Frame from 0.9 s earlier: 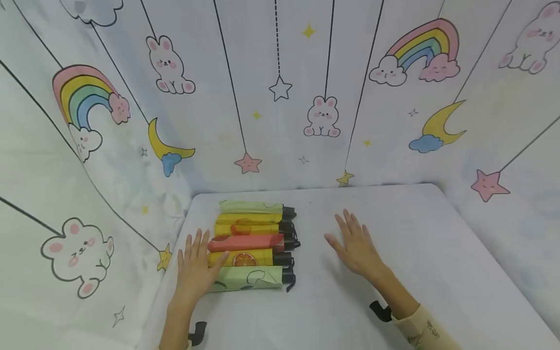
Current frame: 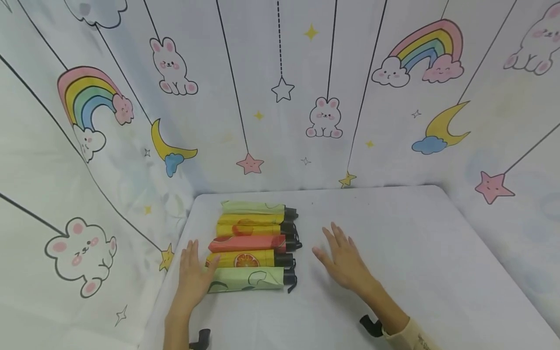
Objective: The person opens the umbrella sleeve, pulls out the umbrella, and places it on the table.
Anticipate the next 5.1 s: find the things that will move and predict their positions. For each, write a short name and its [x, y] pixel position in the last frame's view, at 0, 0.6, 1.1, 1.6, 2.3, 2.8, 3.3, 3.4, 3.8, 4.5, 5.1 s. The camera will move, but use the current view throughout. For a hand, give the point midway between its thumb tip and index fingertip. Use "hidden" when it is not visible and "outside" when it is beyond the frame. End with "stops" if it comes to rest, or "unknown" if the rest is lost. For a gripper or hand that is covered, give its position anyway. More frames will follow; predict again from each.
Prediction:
right hand: [322, 239] [315, 247] [310, 253] [304, 263] [295, 275] [291, 276] [290, 272] [289, 272] [289, 271] [292, 269] [297, 268]

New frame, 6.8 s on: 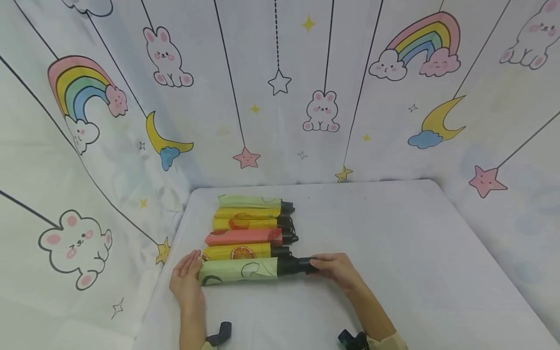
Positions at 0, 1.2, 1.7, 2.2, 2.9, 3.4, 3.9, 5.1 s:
black and light green folding umbrella: [290, 264] [294, 265] [295, 264] [296, 265] [299, 263] [301, 265] [307, 266] [319, 268]
right hand: [312, 262] [321, 263] [323, 263] [325, 264] [337, 263] [344, 264] [351, 265] [366, 267]

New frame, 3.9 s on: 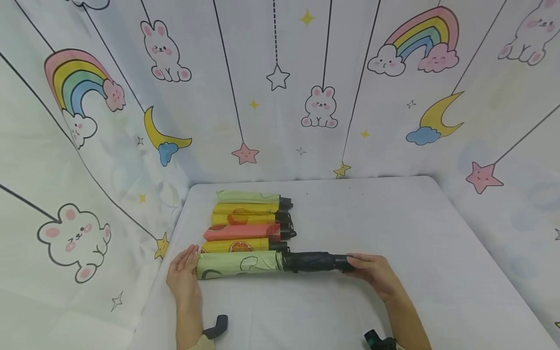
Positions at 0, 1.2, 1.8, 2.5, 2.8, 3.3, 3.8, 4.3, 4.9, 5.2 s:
black and light green folding umbrella: [304, 262] [317, 263] [325, 264] [334, 267] stops
right hand: [348, 260] [363, 262] [371, 264] [378, 266] [377, 267] [377, 265] [382, 262] [378, 252] [355, 242] [342, 239]

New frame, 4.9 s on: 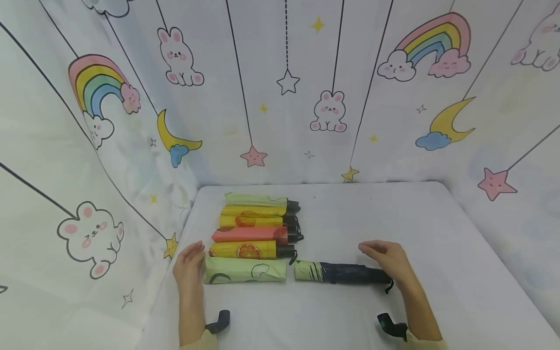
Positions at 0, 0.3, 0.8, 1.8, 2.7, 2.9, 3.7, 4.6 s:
right hand: [363, 247] [350, 243] [330, 240] [304, 245] [293, 251] [293, 252] [290, 251] [287, 246]

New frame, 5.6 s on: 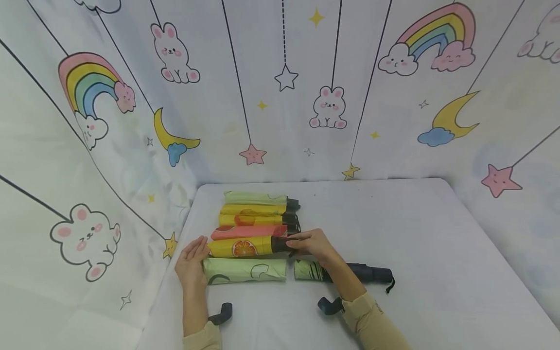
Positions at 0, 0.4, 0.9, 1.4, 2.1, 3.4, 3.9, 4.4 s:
right hand: [288, 243] [291, 242] [293, 242] [294, 243] [298, 244] [306, 244] [308, 243] [312, 244]

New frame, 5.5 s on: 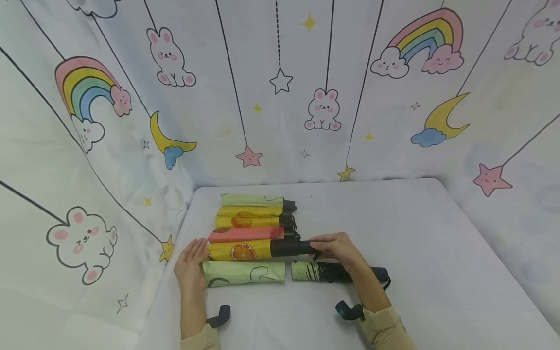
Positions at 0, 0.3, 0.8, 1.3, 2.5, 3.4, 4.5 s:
black and yellow folding umbrella: [286, 247] [287, 247] [288, 246] [289, 246] [293, 246] [296, 246] [303, 246]
right hand: [312, 244] [315, 243] [318, 243] [321, 243] [330, 243] [338, 243] [349, 245]

